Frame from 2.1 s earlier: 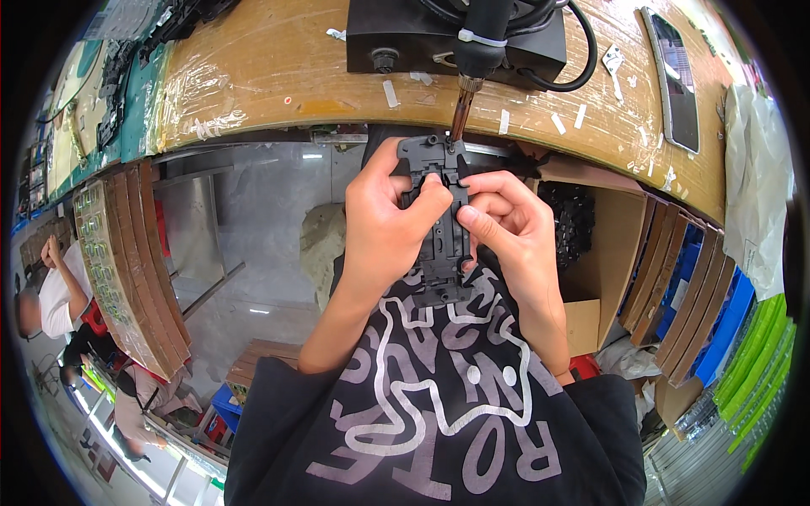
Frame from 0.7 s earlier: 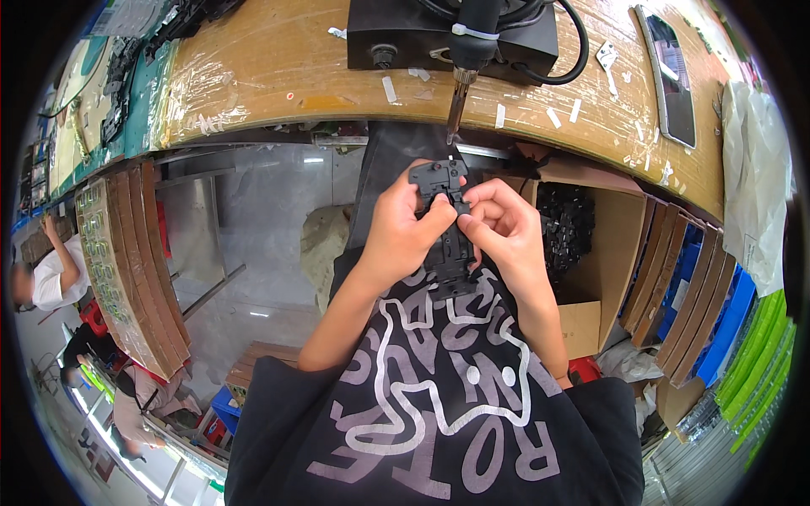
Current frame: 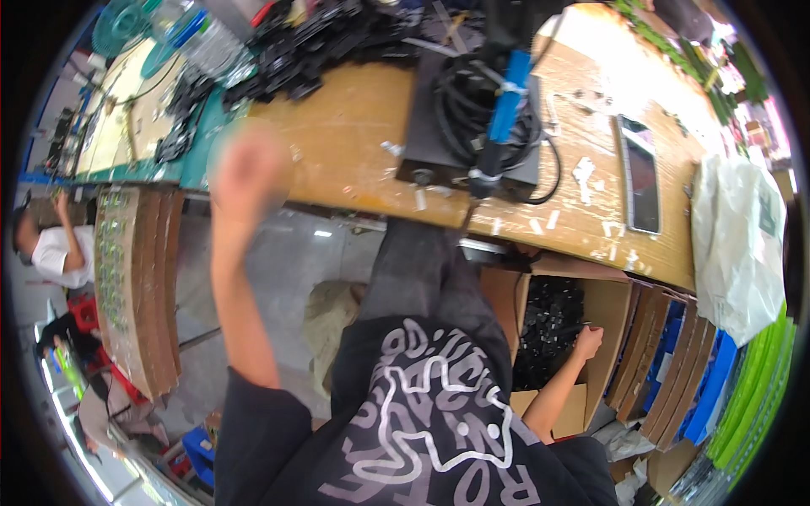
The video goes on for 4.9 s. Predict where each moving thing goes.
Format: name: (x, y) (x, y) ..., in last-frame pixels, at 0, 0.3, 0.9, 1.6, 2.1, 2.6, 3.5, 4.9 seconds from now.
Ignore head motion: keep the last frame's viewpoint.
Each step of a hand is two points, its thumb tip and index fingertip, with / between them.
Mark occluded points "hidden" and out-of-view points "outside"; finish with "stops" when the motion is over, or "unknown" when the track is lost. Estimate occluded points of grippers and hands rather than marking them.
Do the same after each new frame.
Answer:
black plastic chassis plate: hidden hidden (258, 75) (195, 137) (403, 328) (431, 365) (433, 369) (448, 306)
small metal pin: hidden hidden hidden hidden (517, 296) (476, 339) (470, 339) hidden
left hand: (277, 157)/(273, 141) (292, 88)/(279, 53) (246, 77)/(241, 66) (150, 148)/(163, 132) (380, 282)/(432, 271) (466, 345)/(492, 351) (473, 355)/(491, 348) (447, 268)/(447, 253)
right hand: (587, 325)/(591, 328) (667, 292)/(665, 292) (659, 113)/(663, 106) (694, 156)/(693, 144) (518, 302)/(522, 287) (482, 344)/(489, 330) (477, 341)/(482, 329) (459, 308)/(463, 294)

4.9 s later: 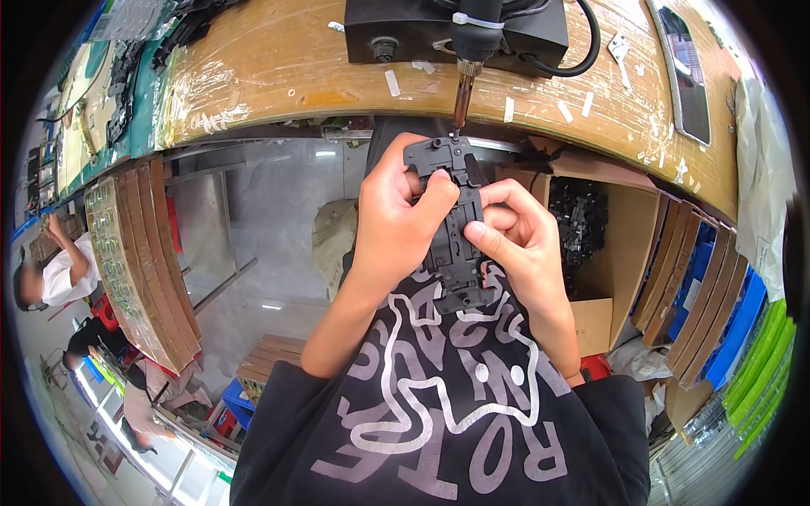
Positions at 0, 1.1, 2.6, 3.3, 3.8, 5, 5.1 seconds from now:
black plastic chassis plate: (453, 225) (451, 219) (453, 216) (604, 214) hidden hidden hidden
black plastic chassis plate: hidden hidden hidden hidden (185, 30) (132, 76) (135, 77)
left hand: (447, 174)/(446, 154) (446, 175)/(443, 154) (446, 168)/(445, 148) (230, 91)/(218, 84) (158, 59)/(154, 44) (130, 93)/(112, 81) (131, 93)/(110, 84)
right hand: (468, 227)/(473, 207) (465, 221)/(470, 202) (471, 214)/(472, 196) (605, 216)/(609, 221) (721, 228)/(722, 224) (711, 36)/(711, 34) (711, 36)/(710, 34)

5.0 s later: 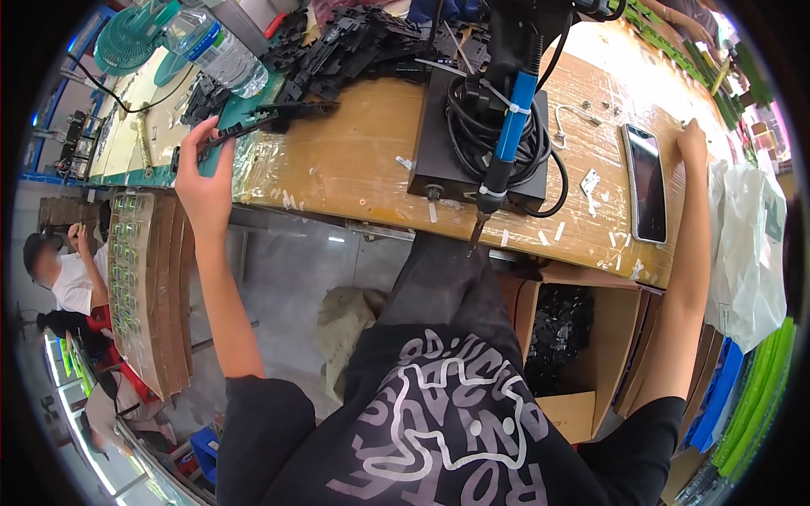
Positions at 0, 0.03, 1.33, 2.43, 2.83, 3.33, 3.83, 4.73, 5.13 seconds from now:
black plastic chassis plate: (234, 128) (236, 130) (473, 322) (452, 331) (451, 330) (443, 331) (433, 365) (454, 314) (456, 311)
small metal pin: hidden hidden (551, 327) (526, 317) (521, 318) hidden hidden hidden hidden
left hand: (228, 142)/(217, 122) (229, 142)/(214, 123) (453, 325)/(415, 308) (432, 346)/(374, 322) (432, 348)/(375, 320) (337, 306)/(436, 304) (454, 344)/(480, 332) (457, 288)/(458, 268) (459, 285)/(460, 266)
right hand: (688, 131)/(688, 130) (688, 132)/(688, 130) (542, 334)/(563, 322) (522, 322)/(538, 318) (519, 324)/(535, 318) (514, 338)/(528, 329) (489, 343)/(494, 341) (464, 323)/(466, 303) (466, 321)/(467, 300)

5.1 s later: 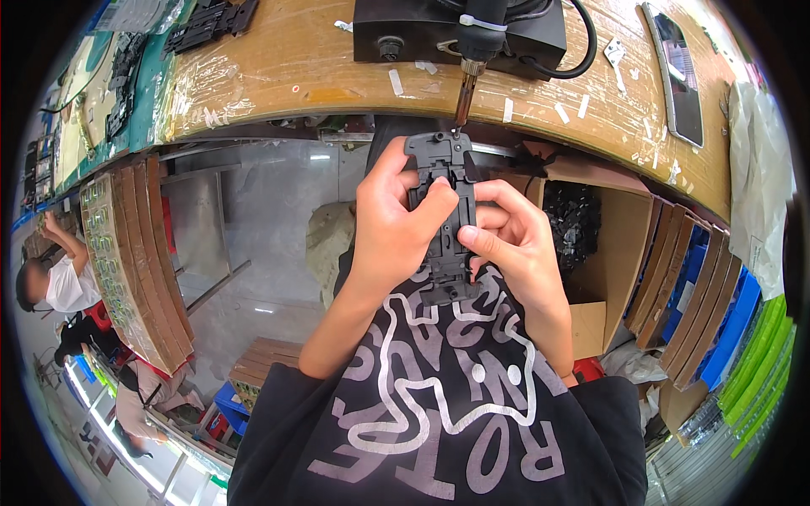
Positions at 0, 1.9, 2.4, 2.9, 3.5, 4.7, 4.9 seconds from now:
black plastic chassis plate: (445, 219) (445, 210) (445, 210) (445, 209) (444, 210) (552, 200) (591, 222)
left hand: (446, 182)/(445, 156) (442, 172)/(441, 143) (444, 175)/(443, 146) (443, 174)/(442, 145) (443, 172)/(442, 146) (342, 169)/(345, 153) (221, 77)/(211, 54)
right hand: (461, 231)/(460, 202) (461, 219)/(457, 191) (462, 219)/(459, 192) (463, 220)/(458, 191) (463, 220)/(458, 192) (557, 198)/(566, 189) (593, 226)/(600, 229)

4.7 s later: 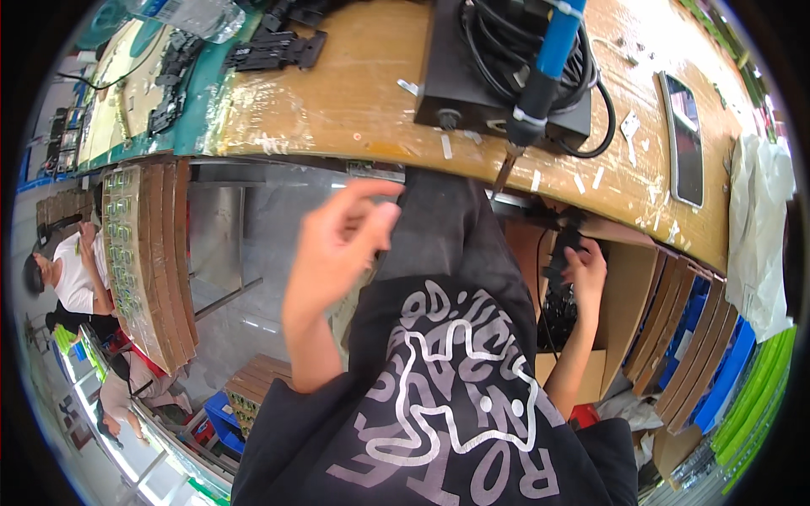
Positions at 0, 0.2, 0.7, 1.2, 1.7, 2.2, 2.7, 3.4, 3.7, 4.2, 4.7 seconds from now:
black plastic chassis plate: (563, 253) (597, 275) hidden hidden hidden hidden hidden hidden hidden hidden hidden
black plastic chassis plate: (276, 52) (276, 52) (276, 52) (294, 36) (276, 38) (270, 42) (258, 47) (428, 284) (478, 308) (487, 321) (499, 299)
small metal pin: hidden hidden hidden hidden hidden hidden hidden (650, 217) (593, 250) (540, 291) (549, 288)
left hand: (394, 211)/(396, 197) (290, 103)/(282, 79) (284, 61)/(289, 35) (289, 65)/(294, 43) (260, 70)/(267, 44) (254, 76)/(256, 50) (241, 79)/(235, 59) (407, 280)/(395, 240) (478, 290)/(482, 257) (485, 298)/(534, 320) (502, 344)/(510, 254)
right hand: (568, 252)/(577, 243) (599, 278)/(605, 281) (724, 261)/(730, 258) (711, 96)/(711, 88) (718, 96)/(719, 94) (680, 102)/(685, 93) (684, 104)/(691, 99) (644, 220)/(651, 220) (576, 251)/(595, 251) (539, 296)/(550, 282) (544, 295)/(563, 285)

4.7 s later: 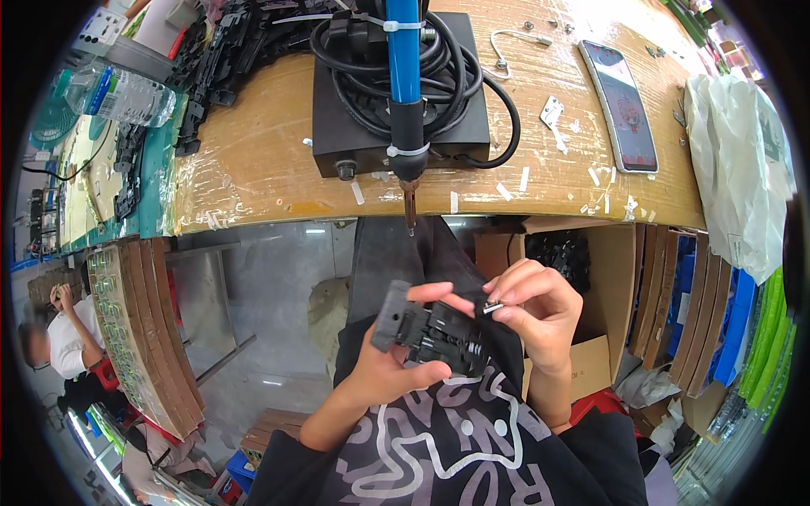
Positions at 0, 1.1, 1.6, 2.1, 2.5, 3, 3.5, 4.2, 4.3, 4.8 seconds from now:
black plastic chassis plate: (433, 333) (405, 332) (406, 338) (403, 341) (406, 344) (421, 332) (391, 364) (410, 315) (412, 309) (414, 306)
small metal pin: (492, 307) (483, 299) (482, 300) (472, 301) (470, 301) (497, 290) hidden hidden hidden hidden
left hand: (450, 374)/(443, 283) (414, 349)/(375, 308) (417, 356)/(384, 332) (413, 357)/(385, 336) (416, 358)/(387, 341) (427, 339)/(409, 286) (421, 317)/(442, 319) (404, 268)/(400, 262) (404, 264)/(402, 258) (408, 261)/(404, 255)
right hand: (490, 314)/(506, 301) (487, 305)/(500, 294) (482, 304)/(496, 296) (477, 303)/(488, 295) (475, 302)/(487, 295) (496, 295)/(492, 284) (448, 318)/(441, 308) (434, 299)/(426, 281) (435, 295)/(427, 276) (439, 293)/(431, 273)

